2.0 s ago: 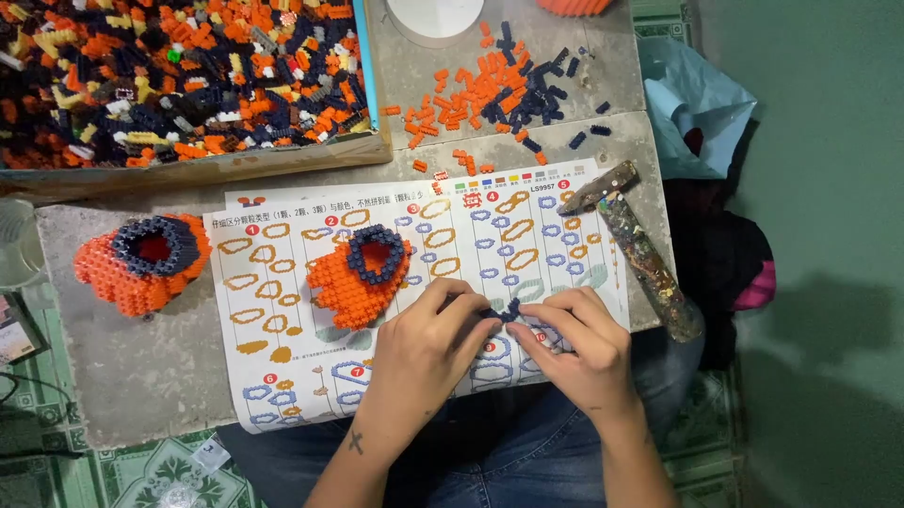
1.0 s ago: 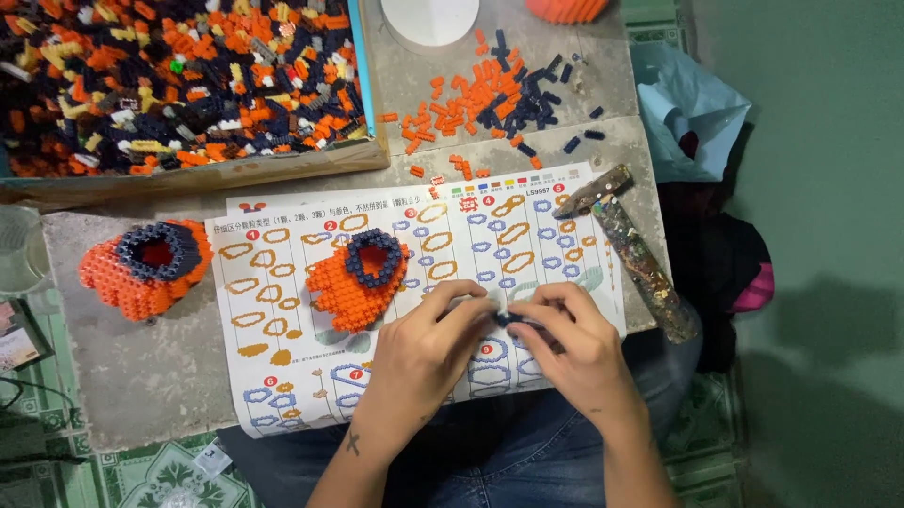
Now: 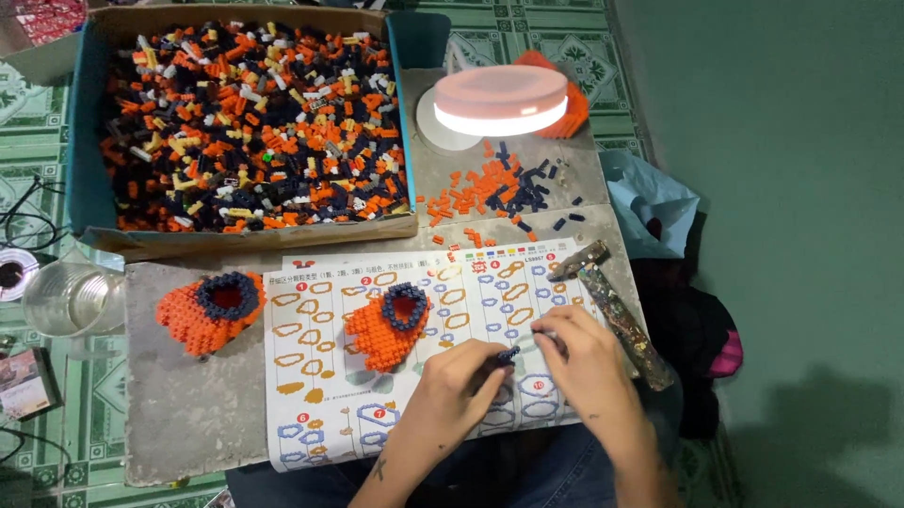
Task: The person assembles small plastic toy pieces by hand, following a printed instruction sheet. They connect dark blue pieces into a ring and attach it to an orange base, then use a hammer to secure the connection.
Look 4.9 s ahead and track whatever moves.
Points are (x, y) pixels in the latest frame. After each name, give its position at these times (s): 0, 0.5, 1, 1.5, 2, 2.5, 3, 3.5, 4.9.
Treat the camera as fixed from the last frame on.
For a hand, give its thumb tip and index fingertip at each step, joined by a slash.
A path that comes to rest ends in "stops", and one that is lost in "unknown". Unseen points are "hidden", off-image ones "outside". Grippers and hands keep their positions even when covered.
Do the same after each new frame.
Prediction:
dark blue block chain: (504, 356) (512, 351) (512, 347) (509, 340) (518, 360) (527, 360) (528, 358) (525, 352) (487, 342)
short dark blue block: (537, 333) (541, 321) (541, 321) (541, 321) (541, 321) (541, 321) (541, 321) (541, 321) (555, 322)
left hand: (502, 376)/(506, 354) (512, 369)/(510, 351) (512, 364)/(511, 346) (512, 363)/(505, 334) (519, 385)/(515, 369) (522, 382)/(525, 362) (520, 379)/(521, 362) (517, 372)/(517, 355) (509, 352)/(503, 345)
right hand: (540, 342)/(538, 328) (544, 208)/(535, 184) (561, 200)/(553, 190) (548, 191)/(546, 187) (544, 389)/(548, 372) (540, 395)/(537, 379) (540, 392)/(534, 375) (532, 387)/(528, 369) (555, 341)/(557, 313)

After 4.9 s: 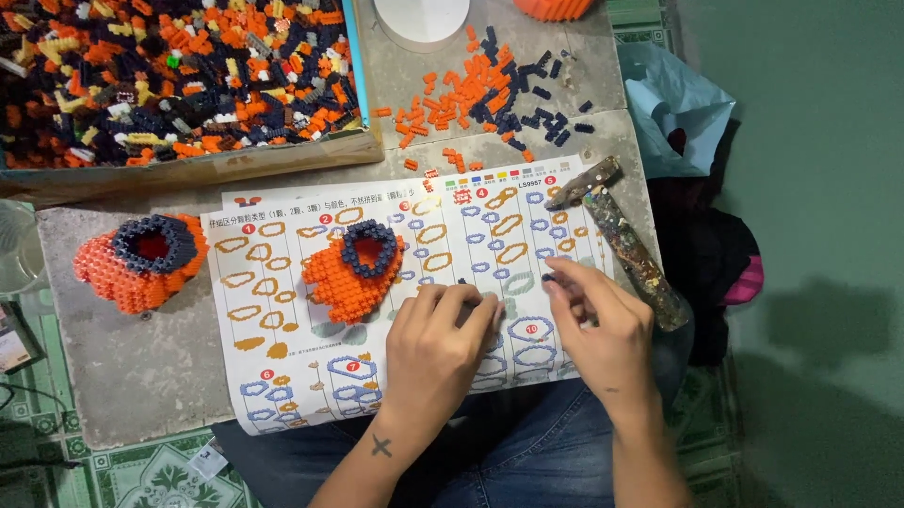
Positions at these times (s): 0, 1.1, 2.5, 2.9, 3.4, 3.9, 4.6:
dark blue block chain: (469, 294) (490, 305) stops
left hand: (495, 305)/(488, 297) (488, 330)/(492, 309) (487, 333)/(492, 312) stops
right hand: (550, 291)/(553, 258) (523, 312)/(513, 296) (515, 320)/(510, 307) (509, 330)/(506, 310) (513, 330)/(504, 307) (508, 312)/(503, 313) (511, 315)/(507, 314)

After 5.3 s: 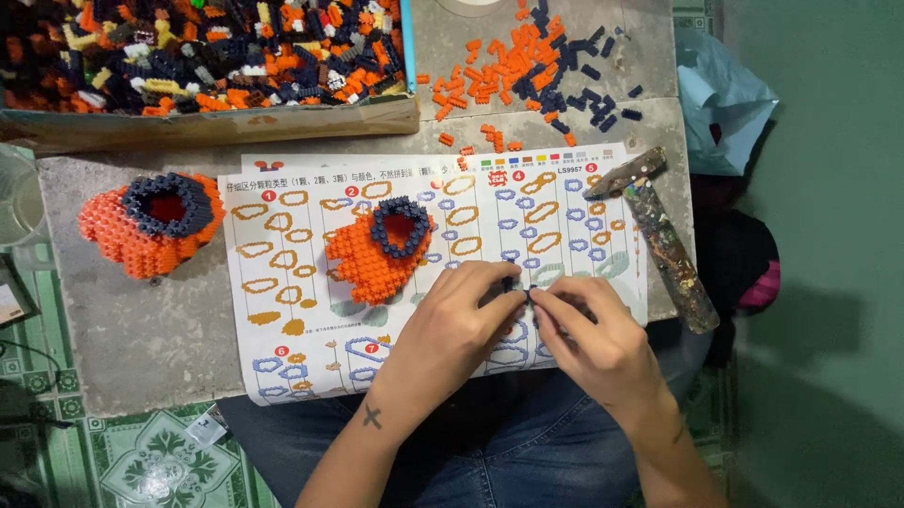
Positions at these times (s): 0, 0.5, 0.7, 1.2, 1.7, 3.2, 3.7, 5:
left hand: (509, 307)/(526, 293) (509, 311)/(527, 292) (515, 316)/(526, 291) (515, 314)/(522, 294) (531, 310)/(531, 284) (526, 305)/(529, 288) (525, 310)/(528, 292) (522, 313)/(527, 295)
right hand: (541, 298)/(534, 293) (553, 289)/(544, 283) (557, 302)/(547, 282) (553, 304)/(543, 284) (553, 308)/(542, 285) (657, 150)/(644, 133) (572, 309)/(571, 294) (552, 307)/(544, 289)

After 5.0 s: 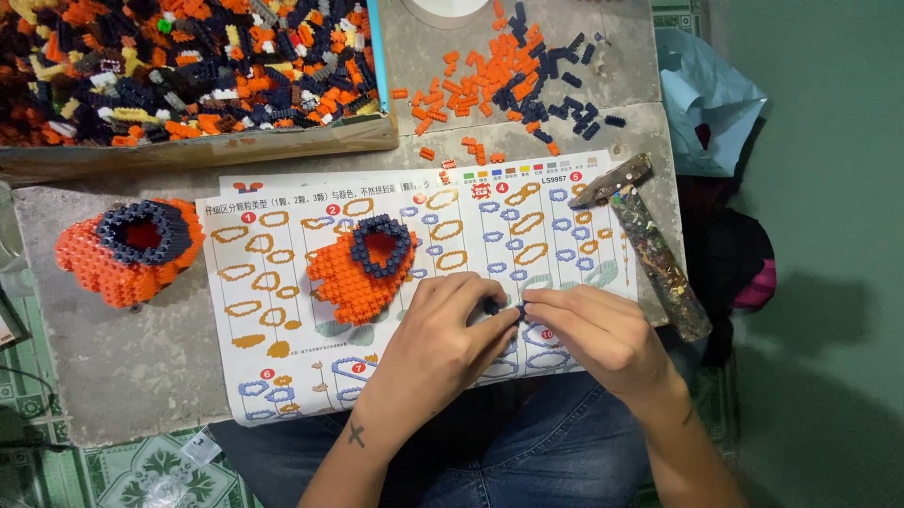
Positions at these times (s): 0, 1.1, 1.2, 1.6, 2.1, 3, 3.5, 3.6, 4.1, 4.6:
dark blue block chain: (506, 309) (503, 308) (502, 308) (511, 314) (511, 310) (507, 292) (505, 301) (502, 310) (515, 325) (515, 327)
left hand: (511, 333)/(515, 314) (512, 332)/(515, 314) (512, 331)/(516, 312) (511, 327)/(510, 273) (506, 324)/(507, 267) (510, 310)/(513, 284) (495, 324)/(517, 277) (504, 329)/(519, 297) (515, 348)/(526, 322) (518, 353)/(530, 327)
right hand: (541, 326)/(532, 308) (550, 330)/(530, 301) (545, 332)/(528, 303) (545, 314)/(532, 297) (540, 318)/(532, 311) (589, 96)/(582, 83) (614, 134)/(598, 126) (588, 238)/(585, 204) (552, 332)/(555, 297) (547, 335)/(548, 303)

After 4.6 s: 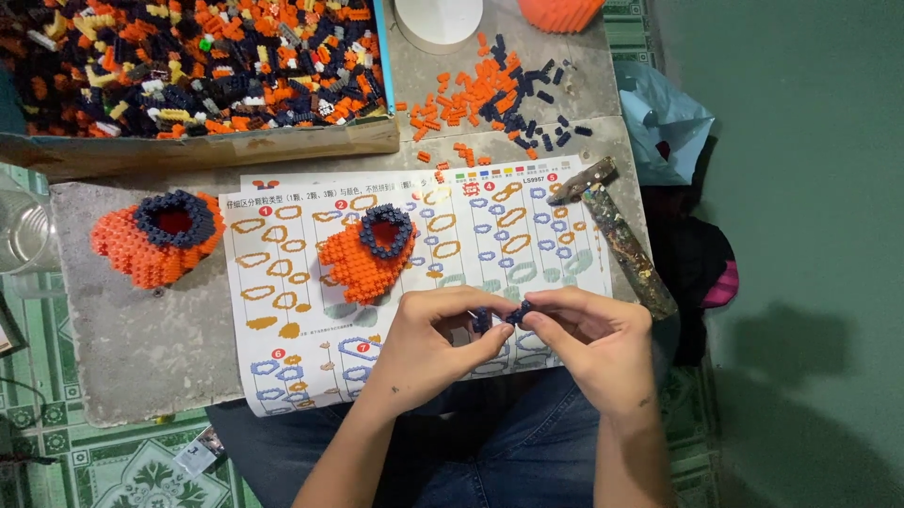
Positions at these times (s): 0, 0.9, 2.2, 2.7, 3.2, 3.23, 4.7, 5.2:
dark blue block chain: (501, 317) (494, 315) (497, 295) (498, 295) (501, 297) (501, 295) (516, 297) (517, 308)
left hand: (504, 335)/(514, 312) (503, 325)/(509, 309) (478, 314)/(468, 281) (482, 308)/(470, 289) (478, 310)/(471, 289) (478, 310)/(472, 289) (509, 322)/(493, 316) (491, 298)/(487, 290)
right hand: (531, 327)/(530, 298) (515, 314)/(513, 295) (520, 296)/(508, 272) (514, 298)/(508, 273) (603, 167)/(593, 152) (602, 157)/(593, 142) (550, 313)/(550, 295) (548, 300)/(553, 284)

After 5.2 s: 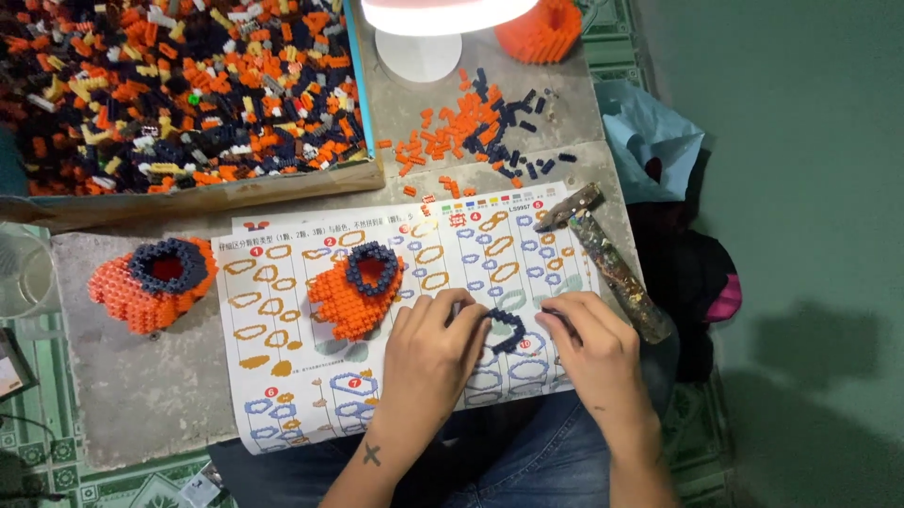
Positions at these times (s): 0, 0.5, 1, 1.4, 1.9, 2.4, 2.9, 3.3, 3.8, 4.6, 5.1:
small dark blue block: hidden (544, 165) (546, 160) (533, 334) hidden hidden hidden hidden hidden hidden hidden
left hand: (484, 321)/(480, 313) (484, 328)/(483, 318) (487, 334)/(475, 334) (486, 336)/(485, 325) (486, 342)/(490, 328) (487, 345)/(492, 333) (487, 346)/(490, 335) (487, 347)/(489, 339) (487, 346)/(490, 335) (489, 344)/(496, 330) (488, 330)/(491, 310)
right hand: (541, 321)/(545, 304) (556, 169)/(555, 159) (553, 177)/(547, 165) (540, 348)/(536, 330) (512, 349)/(508, 336) (509, 354)/(505, 338) (514, 354)/(509, 338) (513, 354)/(508, 337) (506, 354)/(501, 338) (561, 315)/(551, 287) (549, 322)/(546, 298)

